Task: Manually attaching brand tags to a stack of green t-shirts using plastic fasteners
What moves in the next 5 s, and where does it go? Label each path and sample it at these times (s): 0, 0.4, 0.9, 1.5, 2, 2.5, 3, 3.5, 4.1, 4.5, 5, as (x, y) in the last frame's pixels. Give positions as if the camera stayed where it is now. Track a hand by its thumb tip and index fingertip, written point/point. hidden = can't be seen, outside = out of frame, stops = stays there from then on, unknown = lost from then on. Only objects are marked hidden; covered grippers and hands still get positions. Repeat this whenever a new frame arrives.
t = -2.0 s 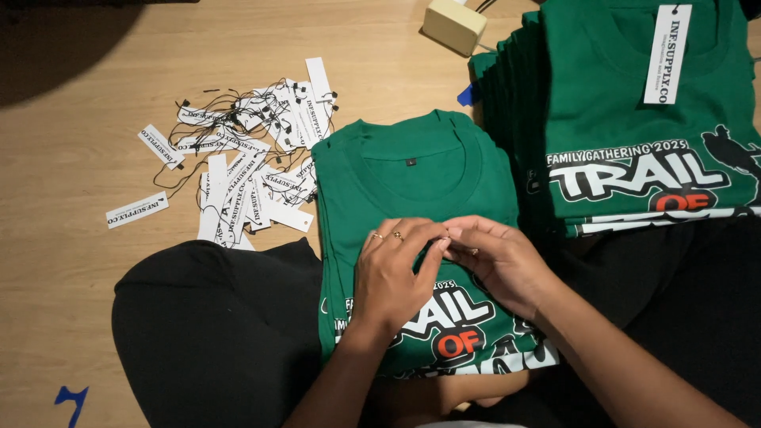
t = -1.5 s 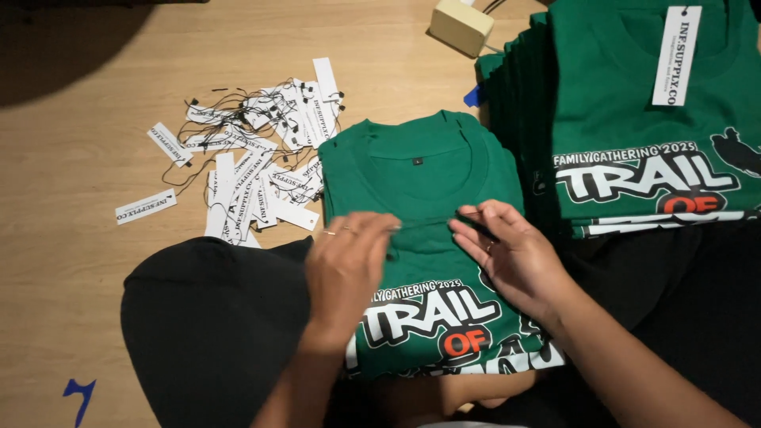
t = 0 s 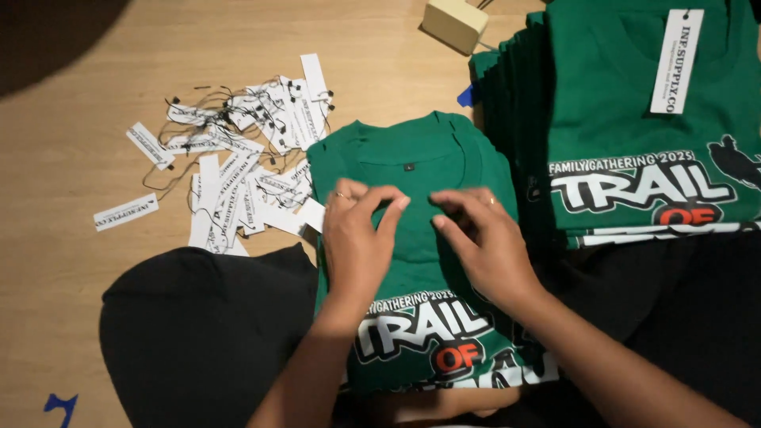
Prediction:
left hand: (405, 204)/(400, 201) (403, 182)/(398, 185) (397, 164)/(392, 166) (405, 166)/(401, 164) (406, 165)/(403, 164) (410, 162)/(406, 160) (413, 167)/(409, 162) (408, 167)/(408, 160) (405, 168)/(405, 166) stops
right hand: (435, 221)/(432, 197) (421, 180)/(422, 171) (416, 163)/(411, 157) (417, 165)/(420, 161) (418, 169)/(420, 161) (423, 174)/(422, 158) (418, 171)/(422, 163) stops

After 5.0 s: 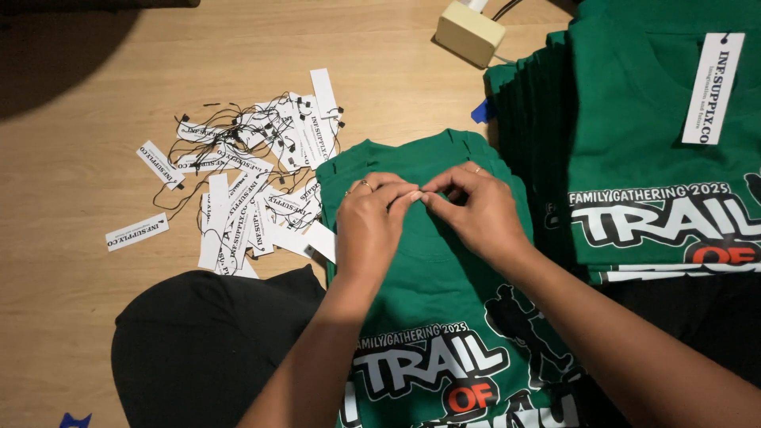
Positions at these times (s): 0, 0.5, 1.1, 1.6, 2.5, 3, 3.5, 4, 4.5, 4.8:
left hand: (413, 195)/(415, 193) (412, 195)/(415, 192) (418, 197)/(419, 195) (416, 199)/(416, 192) (420, 198)/(422, 189) (416, 202)/(419, 195) (417, 201)/(419, 194) (416, 203)/(417, 196) (419, 200)/(422, 191) (420, 194)/(426, 179)

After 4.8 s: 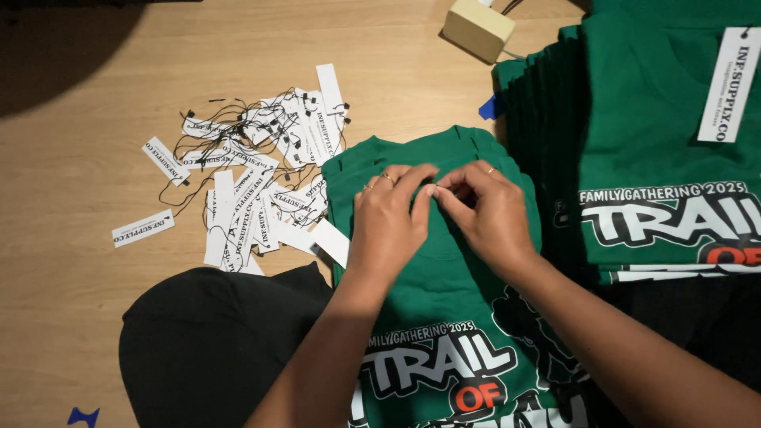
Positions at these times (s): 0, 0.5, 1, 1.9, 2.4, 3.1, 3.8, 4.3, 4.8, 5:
white brand tag with black string: (333, 243) (335, 244) (337, 245) (315, 257) (408, 252) (410, 217) (446, 232) (445, 247) stops
left hand: (427, 192)/(433, 176) (426, 197)/(428, 192) (429, 197)/(429, 193) (413, 218)/(399, 212) (419, 212)/(399, 198) (421, 213)/(409, 190) (437, 212)/(425, 203) (445, 245)/(421, 232) (440, 249)/(420, 237) (440, 249)/(421, 232)
right hand: (440, 193)/(442, 189) (443, 191)/(443, 188) (450, 189)/(448, 189) (488, 169)/(484, 166) (502, 189)/(499, 185) (491, 200)/(483, 200) (465, 234)/(472, 224) (482, 258)/(478, 248) (471, 217)/(466, 212) (447, 232)/(444, 227)

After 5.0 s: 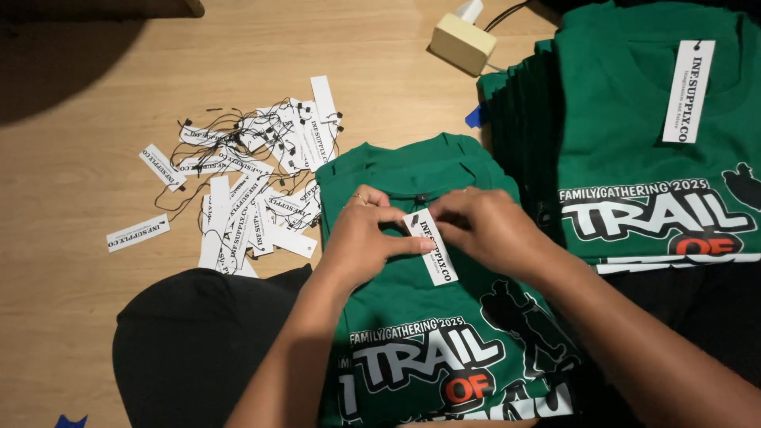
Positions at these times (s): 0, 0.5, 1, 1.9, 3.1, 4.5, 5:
white brand tag with black string: (430, 247) (422, 234) (404, 232) stops
left hand: (429, 248)/(411, 232) (428, 230)/(396, 215) (402, 176)/(394, 173) (398, 213)/(412, 203) (404, 217)/(405, 193) (404, 209)/(388, 216) (404, 210)/(387, 217)
right hand: (436, 230)/(432, 226) (429, 269)/(447, 256) (421, 307)/(429, 246) (440, 227)/(434, 214) (421, 218)/(427, 208) (416, 266)/(440, 248) (413, 263)/(421, 253)

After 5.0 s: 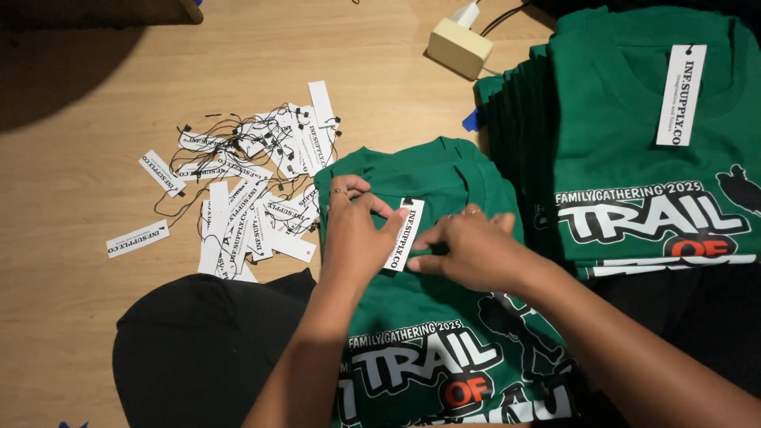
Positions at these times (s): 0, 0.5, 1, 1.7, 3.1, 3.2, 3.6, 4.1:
folded green printed t-shirt: (433, 290) (433, 290) (433, 290) (433, 288) (432, 291) (432, 293) (433, 288) (426, 273)
left hand: (404, 214)/(387, 221) (371, 209)/(380, 197) (391, 222)/(372, 179) (356, 237)/(326, 231) (355, 221)/(357, 200) (351, 225)/(355, 201) (337, 195)/(327, 182) (369, 234)/(321, 206)
right hand: (413, 267)/(420, 256) (477, 191)/(465, 170) (445, 227)/(455, 176) (496, 227)/(510, 212) (489, 195)/(491, 166) (486, 201)/(482, 132) (480, 176)/(499, 161) (477, 220)/(524, 175)

